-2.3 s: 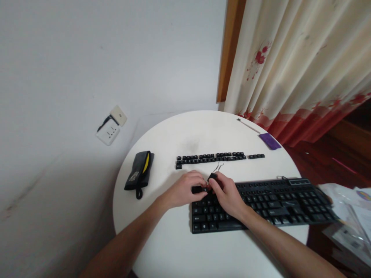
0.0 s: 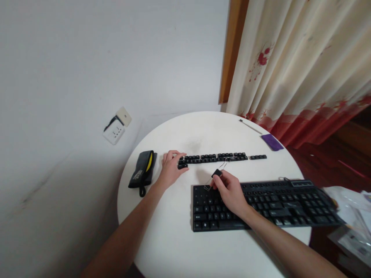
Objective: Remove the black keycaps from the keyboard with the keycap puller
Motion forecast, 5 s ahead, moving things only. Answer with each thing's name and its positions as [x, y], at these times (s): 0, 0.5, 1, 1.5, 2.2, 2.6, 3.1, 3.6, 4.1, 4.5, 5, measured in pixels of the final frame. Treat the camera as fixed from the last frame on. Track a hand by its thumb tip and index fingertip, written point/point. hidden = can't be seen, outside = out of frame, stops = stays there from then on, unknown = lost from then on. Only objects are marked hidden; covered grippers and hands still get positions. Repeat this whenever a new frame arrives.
black binder clip keycap puller: [217, 175] [218, 173] [213, 188] [213, 187] [212, 187] [214, 179] [220, 171] stops
black keycap: hidden hidden hidden hidden hidden [213, 191] [214, 182] [211, 180] [191, 168] stops
left hand: [187, 168]/[186, 155] [198, 172]/[200, 168] [210, 207]/[208, 196] [212, 209]/[210, 200] [211, 206]/[211, 199] [212, 200]/[211, 193] [212, 185]/[215, 182] [210, 181]/[212, 178] [192, 170]/[191, 168] [193, 172]/[193, 167] [191, 168]/[192, 164]
right hand: [214, 175]/[212, 184] [215, 175]/[214, 180] [213, 192]/[216, 199] [213, 192]/[217, 200] [211, 191]/[216, 200] [212, 182]/[215, 192] [219, 173]/[217, 180] stops

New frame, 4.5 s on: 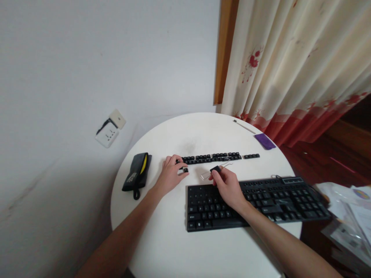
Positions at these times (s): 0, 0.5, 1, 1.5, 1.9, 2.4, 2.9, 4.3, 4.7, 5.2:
black binder clip keycap puller: [215, 171] [216, 171] [215, 171] [214, 171] [215, 171] [213, 180] [211, 192] [211, 175] [213, 172] [212, 172]
left hand: [188, 173]/[188, 168] [186, 169]/[187, 166] [184, 168]/[187, 160] [182, 169]/[184, 155] [179, 169]/[181, 155] [195, 179]/[199, 174] [207, 207]/[206, 196] [209, 192]/[208, 189] [208, 185]/[208, 179] [208, 185]/[212, 183]
right hand: [213, 171]/[211, 179] [213, 171]/[211, 179] [212, 172]/[211, 180] [212, 172]/[210, 180] [212, 172]/[211, 180] [211, 182]/[216, 191] [212, 196]/[214, 203] [209, 178]/[214, 187] [211, 174]/[211, 183] [211, 174]/[212, 183]

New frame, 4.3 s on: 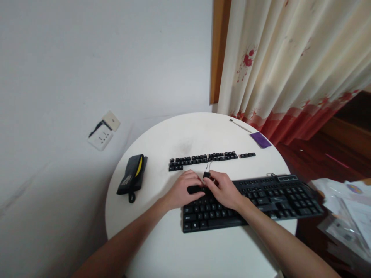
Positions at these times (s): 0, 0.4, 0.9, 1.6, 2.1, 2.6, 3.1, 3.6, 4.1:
black binder clip keycap puller: [207, 176] [208, 173] [208, 172] [206, 175] [209, 173] [209, 174] [209, 174] [210, 173] [219, 167]
black keycap: [205, 187] [204, 183] [202, 181] [200, 180] [187, 171] [186, 171] [184, 167] stops
left hand: [205, 193]/[204, 189] [204, 186]/[204, 180] [203, 186]/[208, 184] [202, 184]/[203, 178] [189, 173]/[188, 170] [188, 173]/[186, 162] [186, 169]/[183, 157] [185, 169]/[182, 156] [203, 194]/[206, 174]
right hand: [205, 179]/[209, 188] [207, 175]/[206, 183] [206, 175]/[207, 184] [202, 179]/[205, 184] [206, 177]/[207, 182] [205, 178]/[206, 184] [205, 178]/[206, 184] [209, 173]/[209, 184] [216, 166]/[214, 170]

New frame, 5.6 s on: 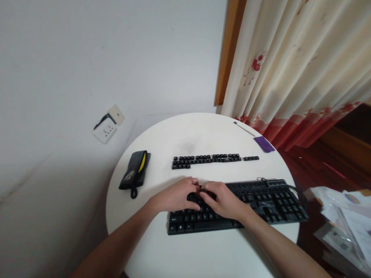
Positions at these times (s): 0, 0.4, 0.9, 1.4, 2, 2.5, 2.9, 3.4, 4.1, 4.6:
black binder clip keycap puller: [203, 192] [206, 183] [213, 174] [216, 172] [217, 172] [218, 173] [217, 173] [217, 173] [217, 173] [213, 178]
black keycap: hidden [202, 194] [208, 186] [212, 190] [212, 190] [194, 168] stops
left hand: [200, 211]/[199, 202] [202, 202]/[200, 199] [207, 191]/[209, 185] [211, 191]/[213, 189] [209, 190]/[213, 188] [194, 170]/[195, 168] [194, 172]/[196, 164] [192, 168]/[192, 156] [187, 168]/[186, 153] [188, 171]/[193, 169]
right hand: [202, 196]/[203, 202] [203, 183]/[205, 192] [211, 175]/[210, 182] [213, 173]/[214, 182] [213, 172]/[214, 182] [214, 171]/[214, 182] [214, 171]/[213, 182] [215, 172]/[213, 183] [214, 172]/[213, 183] [212, 179]/[213, 184]

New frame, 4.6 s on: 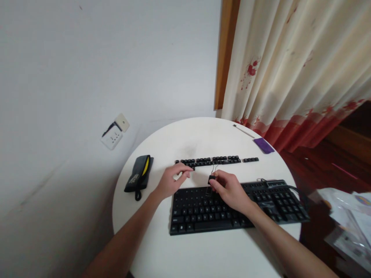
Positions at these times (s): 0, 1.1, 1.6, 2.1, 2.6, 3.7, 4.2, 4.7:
black binder clip keycap puller: [212, 179] [211, 182] [218, 173] [226, 168] [222, 171] [220, 173] [214, 192] [213, 188]
black keycap: hidden [208, 192] [213, 185] [207, 169] [198, 170] [197, 168] stops
left hand: [188, 172]/[193, 171] [209, 200]/[207, 199] [211, 188]/[214, 187] [207, 172]/[207, 169] [201, 174]/[200, 171] [199, 169]/[200, 158] [208, 208]/[210, 198] [213, 209]/[213, 200]
right hand: [211, 180]/[212, 185] [208, 182]/[210, 190] [216, 173]/[216, 180] [224, 165]/[223, 173] [220, 169]/[219, 177] [218, 172]/[218, 178] [213, 194]/[215, 202] [212, 188]/[211, 194]

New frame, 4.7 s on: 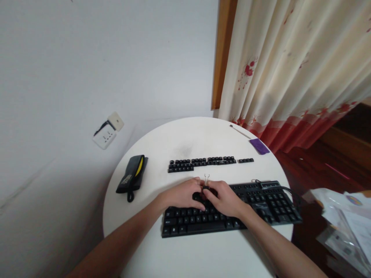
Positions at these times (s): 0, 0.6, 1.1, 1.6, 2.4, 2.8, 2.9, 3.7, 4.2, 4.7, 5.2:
black binder clip keycap puller: [206, 189] [214, 175] [215, 174] [216, 172] [216, 173] [215, 173] [216, 173] [218, 172] [216, 187] [212, 199] [213, 189]
black keycap: hidden [207, 185] [208, 186] [209, 186] [196, 171] stops
left hand: [206, 211]/[207, 202] [208, 189]/[209, 184] [207, 186]/[211, 186] [208, 186]/[211, 185] [197, 173]/[198, 169] [196, 172]/[197, 159] [196, 171]/[197, 158] [195, 171]/[195, 158] [209, 202]/[207, 194] [213, 211]/[205, 201] [213, 209]/[207, 202]
right hand: [206, 189]/[204, 195] [211, 175]/[211, 180] [212, 173]/[213, 180] [214, 172]/[214, 179] [214, 171]/[212, 180] [214, 172]/[211, 181] [214, 172]/[211, 181] [215, 172]/[215, 178] [214, 188]/[213, 195] [212, 203]/[212, 211] [213, 192]/[213, 199]

